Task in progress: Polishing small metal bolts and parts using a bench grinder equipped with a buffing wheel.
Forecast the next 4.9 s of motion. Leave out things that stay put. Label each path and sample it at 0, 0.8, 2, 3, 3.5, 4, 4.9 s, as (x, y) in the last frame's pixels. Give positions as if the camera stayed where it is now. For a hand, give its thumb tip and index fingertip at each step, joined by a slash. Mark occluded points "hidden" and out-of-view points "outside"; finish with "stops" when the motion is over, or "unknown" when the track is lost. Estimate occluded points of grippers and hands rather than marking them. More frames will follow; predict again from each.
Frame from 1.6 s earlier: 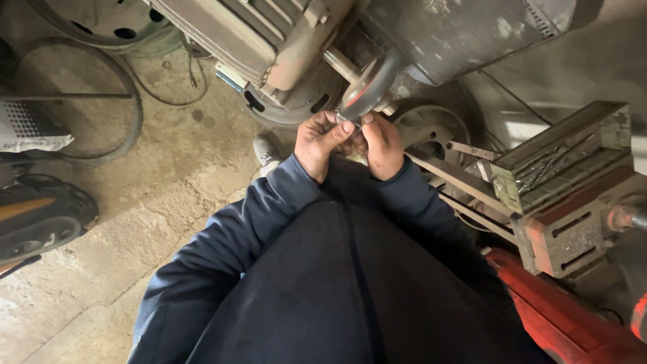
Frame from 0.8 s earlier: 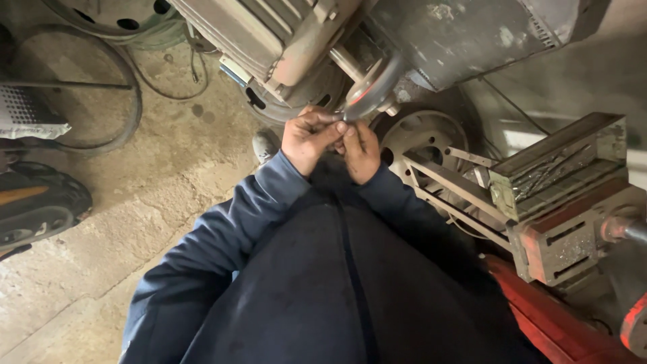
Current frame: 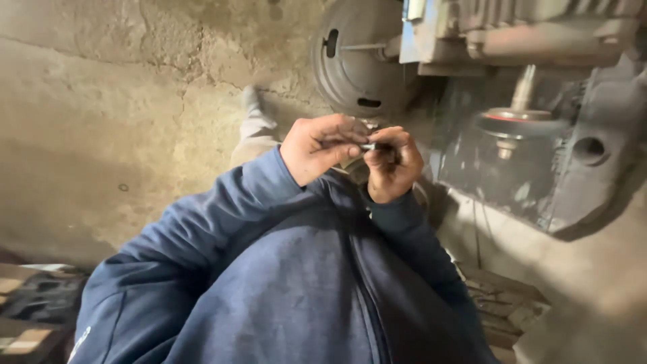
small metal bolt: (369, 147) outside outside hidden hidden hidden hidden
small metal bolt: hidden hidden hidden outside outside outside (202, 283)
left hand: (354, 150)/(361, 137) outside outside outside outside outside (187, 293)/(194, 289)
right hand: (371, 153)/(380, 138) outside outside outside outside outside (205, 293)/(207, 276)

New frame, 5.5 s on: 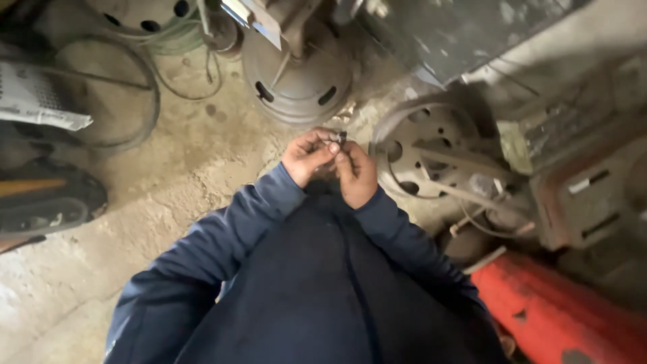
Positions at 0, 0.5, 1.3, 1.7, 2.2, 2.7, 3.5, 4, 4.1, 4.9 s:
small metal bolt: (341, 140) (329, 77) (335, 46) (335, 44) (333, 44) (334, 41) (335, 42) (331, 48) (333, 49) (345, 39)
left hand: (333, 148)/(337, 140) (321, 90)/(325, 82) (326, 62)/(330, 49) (326, 64)/(330, 48) (326, 63)/(329, 48) (326, 63)/(329, 48) (328, 64)/(330, 50) (326, 70)/(331, 57) (328, 74)/(336, 65) (325, 75)/(334, 48)
right hand: (338, 152)/(333, 152) (325, 89)/(321, 87) (329, 55)/(324, 54) (328, 51)/(325, 53) (328, 52)/(326, 52) (328, 49)/(326, 51) (329, 50)/(329, 50) (332, 48)/(335, 43) (337, 52)/(339, 46) (348, 47)/(353, 38)

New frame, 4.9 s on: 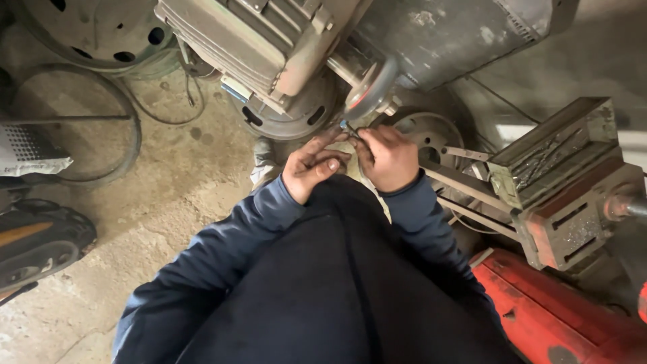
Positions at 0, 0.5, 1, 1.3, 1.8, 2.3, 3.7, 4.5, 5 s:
right hand: (355, 141)/(360, 134) (356, 135)/(358, 127) (357, 136)/(361, 132) (359, 134)/(359, 134) (361, 132)/(355, 141) (363, 132)/(354, 145) (366, 127)/(365, 147) stops

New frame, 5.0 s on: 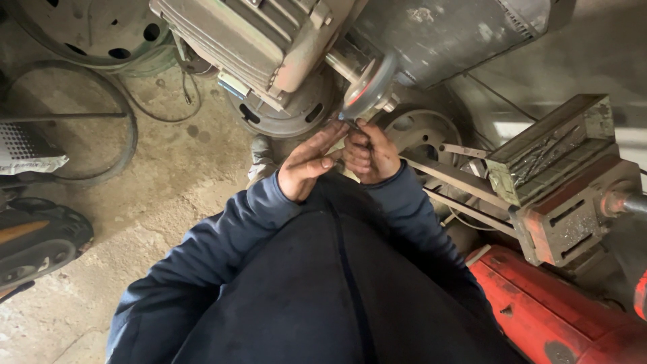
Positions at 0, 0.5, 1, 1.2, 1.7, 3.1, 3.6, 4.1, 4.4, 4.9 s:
small metal bolt: (352, 123) (341, 143) (343, 134) (347, 125) (350, 122) (347, 117) (346, 118) (346, 119) (348, 120) (333, 130)
left hand: (325, 164)/(339, 124) (327, 149)/(331, 139) (327, 144)/(331, 131) (331, 147)/(337, 126) (333, 153)/(340, 125) (335, 157)/(330, 112) (333, 156)/(331, 113) (333, 155)/(332, 115) (333, 153)/(332, 115) (323, 136)/(315, 128)
right hand: (363, 120)/(368, 143) (355, 143)/(349, 157) (348, 143)/(352, 137) (353, 135)/(355, 132) (354, 128)/(353, 127) (359, 123)/(350, 135) (362, 120)/(355, 137) (363, 116)/(360, 140) (363, 117)/(366, 141) (342, 137)/(343, 138)

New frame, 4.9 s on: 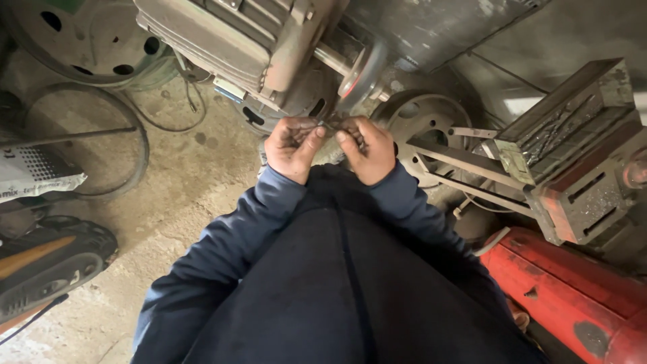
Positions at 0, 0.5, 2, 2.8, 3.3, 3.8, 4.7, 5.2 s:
small metal bolt: (330, 126) (341, 123) (341, 114) (340, 112) (341, 113) (342, 114) (343, 116) (339, 122)
left hand: (321, 134)/(312, 127) (328, 130)/(323, 124) (330, 121)/(326, 116) (329, 116)/(324, 112) (329, 118)/(323, 113) (329, 118)/(324, 113) (331, 123)/(326, 117) (323, 126)/(318, 117)
right hand: (339, 133)/(340, 134) (345, 129)/(350, 120) (354, 119)/(347, 119) (357, 113)/(344, 122) (360, 112)/(345, 127) (361, 110)/(345, 130) (365, 108)/(352, 132) (346, 131)/(348, 130)

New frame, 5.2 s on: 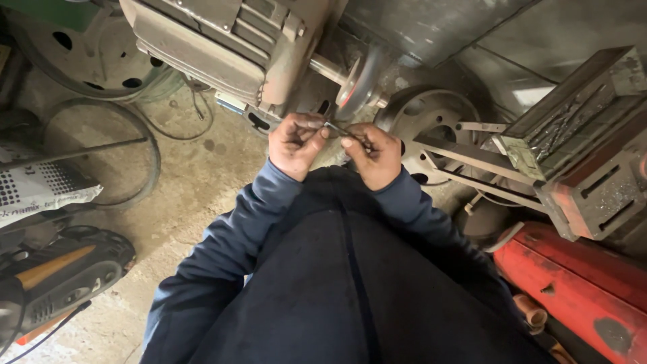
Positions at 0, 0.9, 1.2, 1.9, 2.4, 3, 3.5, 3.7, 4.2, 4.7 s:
right hand: (345, 138)/(348, 137) (348, 129)/(351, 126) (345, 128)/(348, 125) (354, 124)/(345, 137) (359, 120)/(348, 136) (358, 122)/(345, 135) (357, 123)/(348, 133) (358, 121)/(350, 131) (349, 132)/(343, 139) (344, 129)/(345, 132)

